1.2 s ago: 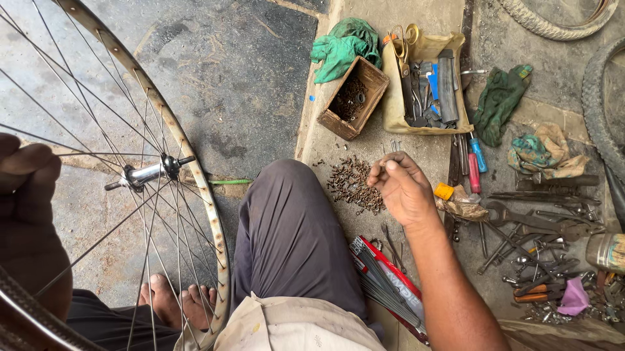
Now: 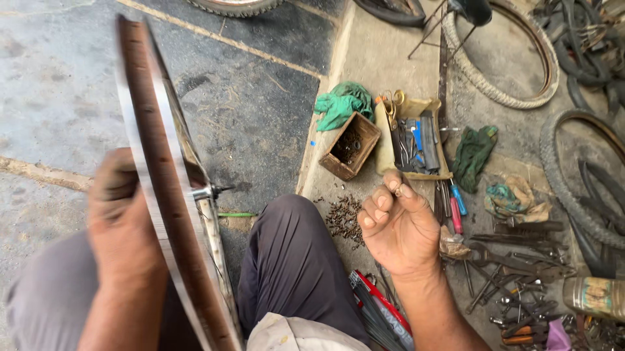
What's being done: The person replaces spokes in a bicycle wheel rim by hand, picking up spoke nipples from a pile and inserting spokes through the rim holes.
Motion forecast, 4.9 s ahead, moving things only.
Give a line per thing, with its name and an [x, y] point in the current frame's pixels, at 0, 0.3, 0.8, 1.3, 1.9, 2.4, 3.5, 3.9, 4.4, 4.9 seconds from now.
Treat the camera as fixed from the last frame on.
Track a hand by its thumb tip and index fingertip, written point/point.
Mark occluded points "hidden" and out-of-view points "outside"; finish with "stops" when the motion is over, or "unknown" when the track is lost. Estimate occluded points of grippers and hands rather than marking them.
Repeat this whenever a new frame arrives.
rusty spoked bicycle wheel without tire: [178, 193] [206, 202] [194, 192] [169, 188] [167, 188] [169, 187] [178, 174] [164, 157] stops
small metal spoke nipple: [398, 192] [386, 188] [250, 139] [192, 139] hidden hidden hidden hidden hidden hidden
left hand: [157, 164]/[158, 164] [200, 162]/[203, 152] [221, 154]/[229, 141] [199, 150]/[214, 139] [201, 151]/[215, 137] [203, 153]/[215, 143] [204, 141]/[213, 135] [202, 128]/[211, 130] [200, 132]/[210, 132] [203, 131]/[206, 135]
right hand: [406, 192]/[398, 190] [393, 188]/[387, 185] [272, 149]/[261, 131] [204, 140]/[207, 131] [192, 137]/[213, 128] [193, 139]/[209, 133] [184, 143]/[162, 117] [219, 127]/[212, 111] [236, 130]/[222, 112] [245, 128]/[238, 109]

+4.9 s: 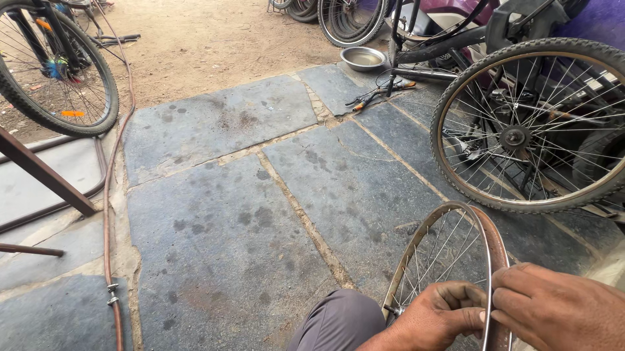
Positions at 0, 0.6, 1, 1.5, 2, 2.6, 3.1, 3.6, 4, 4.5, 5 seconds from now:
rusty spoked bicycle wheel without tire: [442, 307] [440, 308] [442, 310] [441, 310] [441, 310] [441, 310] [441, 319] [449, 345] [439, 349] [429, 344] [431, 344]
left hand: [488, 316]/[484, 318] [484, 315]/[482, 315] [485, 316]/[484, 317] [484, 318]/[482, 317] [480, 312]/[477, 310] [479, 313]/[479, 308] [478, 316]/[485, 309] [472, 327]/[482, 314] [443, 320]/[447, 319] [435, 317]/[436, 306] [440, 321]/[442, 315]
right hand: [504, 327]/[504, 308] [497, 325]/[495, 306] [496, 330]/[497, 307] [497, 331]/[493, 312] [494, 329]/[489, 305] [489, 326]/[493, 312] [495, 337]/[498, 320] [498, 345]/[501, 328] [476, 332]/[472, 322] [452, 327]/[458, 318] outside

